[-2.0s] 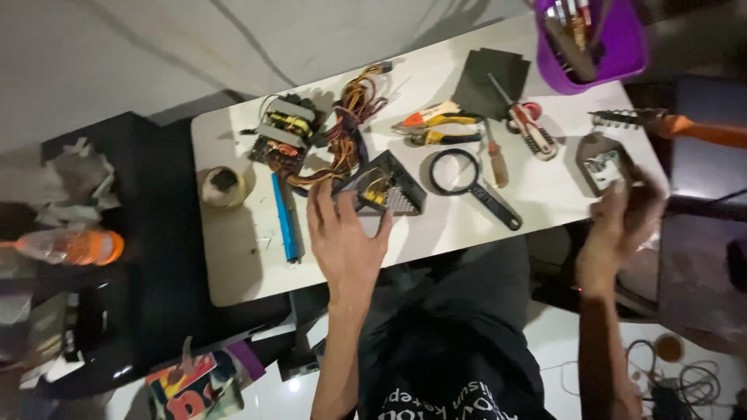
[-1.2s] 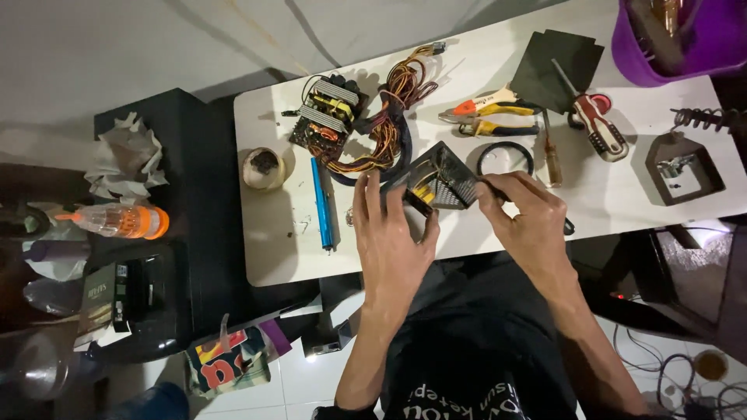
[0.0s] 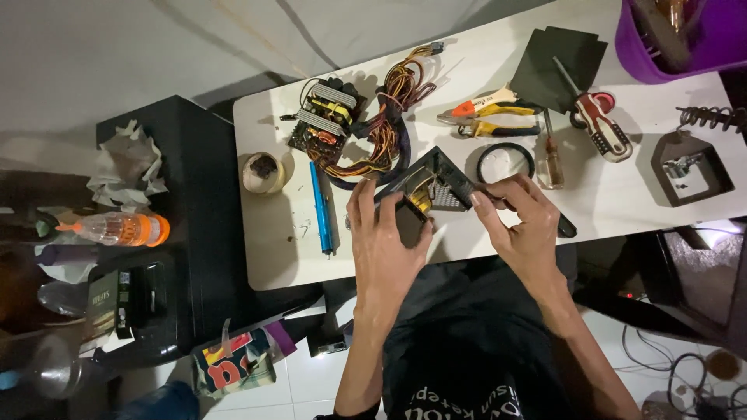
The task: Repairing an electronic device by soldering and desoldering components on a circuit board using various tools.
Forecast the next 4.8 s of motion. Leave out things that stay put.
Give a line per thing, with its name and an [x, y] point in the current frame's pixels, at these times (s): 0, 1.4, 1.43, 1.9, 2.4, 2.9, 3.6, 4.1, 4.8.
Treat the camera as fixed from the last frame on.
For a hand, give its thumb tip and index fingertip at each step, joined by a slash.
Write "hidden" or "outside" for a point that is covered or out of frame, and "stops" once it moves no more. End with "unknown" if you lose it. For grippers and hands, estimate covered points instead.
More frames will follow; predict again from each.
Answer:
left hand: [427, 223]/[401, 196] [432, 216]/[402, 193] [434, 216]/[402, 194] [445, 215]/[401, 202] [429, 212]/[401, 197] [414, 212]/[401, 193] [402, 211]/[401, 185] [427, 210]/[403, 189] [440, 217]/[402, 201]
right hand: [473, 191]/[478, 195] [436, 217]/[437, 206] [436, 216]/[437, 207] [436, 218]/[433, 216] [433, 216]/[432, 210] [434, 215]/[432, 209] [439, 218]/[437, 209] [443, 216]/[437, 212] [438, 218]/[434, 206]

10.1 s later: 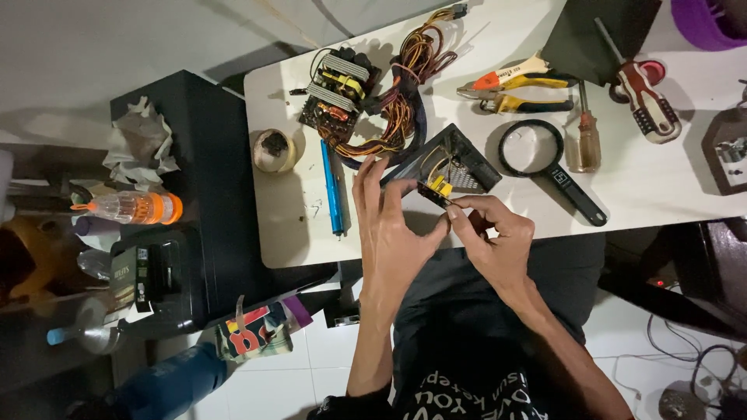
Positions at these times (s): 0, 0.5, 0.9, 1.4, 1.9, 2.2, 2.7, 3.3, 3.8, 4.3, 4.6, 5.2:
left hand: [450, 215]/[417, 186] [448, 212]/[418, 185] [452, 214]/[419, 188] [449, 213]/[421, 185] [447, 211]/[422, 184] [448, 213]/[426, 182] [452, 211]/[426, 180] [455, 210]/[428, 178] [453, 211]/[430, 176] [451, 211]/[412, 173] [449, 208]/[410, 174] [451, 210]/[418, 175]
right hand: [452, 205]/[453, 201] [457, 203]/[457, 204] [461, 200]/[459, 204] [459, 207]/[459, 204] [462, 206]/[461, 196] [462, 204]/[462, 196] [462, 204]/[462, 195] [469, 205]/[468, 192] [467, 203]/[467, 194] [468, 200]/[467, 190] [453, 199]/[446, 185] [473, 209]/[471, 198]

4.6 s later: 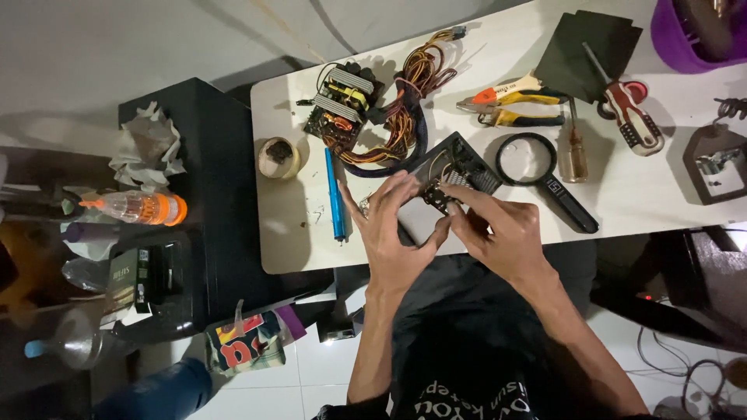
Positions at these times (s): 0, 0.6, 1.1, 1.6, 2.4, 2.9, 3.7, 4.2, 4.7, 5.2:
black metal power supply casing: [451, 173] [452, 173] [450, 172] [454, 165] [457, 159] stops
small circuit board with yellow components: [439, 197] [440, 198] [442, 197] [442, 187] stops
black magnifying glass: [545, 177] [545, 177] [547, 183] [574, 197] [497, 249] [498, 252] [497, 252] [495, 251] [495, 251] [504, 251]
left hand: [450, 209]/[414, 176] [451, 212]/[421, 177] [452, 207]/[432, 179] [452, 202]/[431, 172] stops
right hand: [454, 201]/[446, 187] [471, 212]/[470, 201] [552, 201]/[564, 184] [577, 218]/[592, 199] [507, 259]/[523, 241] [507, 263]/[523, 244] [505, 264]/[522, 247] [502, 266]/[519, 247] [501, 266]/[519, 249] [506, 266]/[526, 246]

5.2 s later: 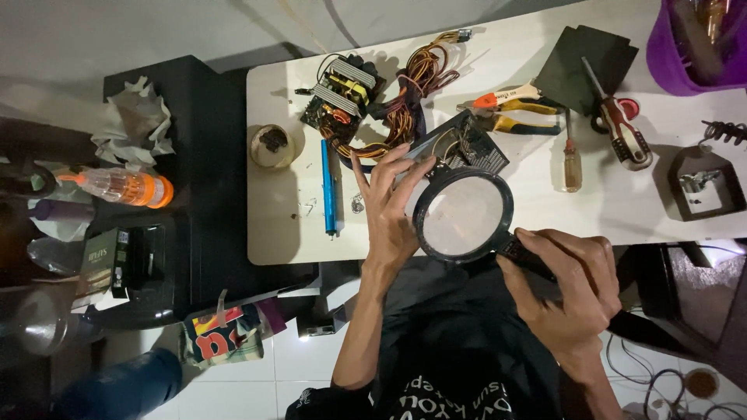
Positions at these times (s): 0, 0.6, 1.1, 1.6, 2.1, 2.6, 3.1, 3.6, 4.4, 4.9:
black magnifying glass: [503, 239] [572, 207] [551, 209] [548, 209] [545, 208] [540, 208] [539, 208] [538, 206] stops
left hand: [438, 199]/[435, 159] [450, 197]/[432, 161] [452, 196]/[432, 153] [440, 192]/[439, 151] [440, 185]/[438, 163] [440, 179]/[430, 171] [450, 189]/[436, 164] [452, 198]/[441, 158] [442, 202]/[436, 158] [452, 205]/[439, 161]
right hand: [504, 255]/[525, 234] [568, 227]/[594, 210] [553, 231]/[573, 213] [548, 230]/[568, 212] [546, 227]/[564, 208] [544, 228]/[555, 207] [541, 228]/[554, 207] [535, 226]/[552, 206] stops

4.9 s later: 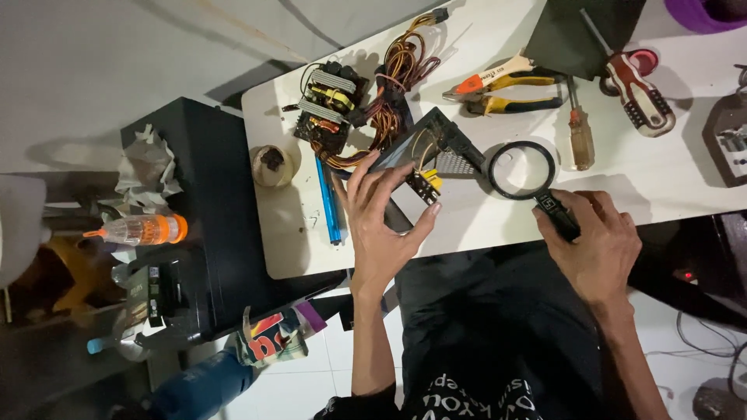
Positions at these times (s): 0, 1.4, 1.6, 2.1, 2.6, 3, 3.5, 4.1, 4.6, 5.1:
black magnifying glass: [540, 192] [560, 199] [516, 230] [483, 250] [479, 250] [479, 251] [473, 255] [473, 254] [503, 240] [570, 197]
left hand: [436, 210]/[415, 168] [433, 209]/[419, 167] [432, 213]/[418, 168] [445, 223]/[420, 166] [441, 219]/[420, 168] [435, 220]/[421, 169] [429, 218]/[419, 167] [434, 218]/[419, 169] [432, 208]/[411, 165] [420, 209]/[413, 166]
right hand: [542, 211]/[559, 191] [553, 218]/[575, 198] [517, 243]/[538, 221] [487, 264]/[504, 242] [481, 265]/[498, 242] [480, 267]/[499, 243] [475, 270]/[489, 247] [475, 269]/[491, 246] [501, 255]/[525, 232] [568, 217]/[587, 197]

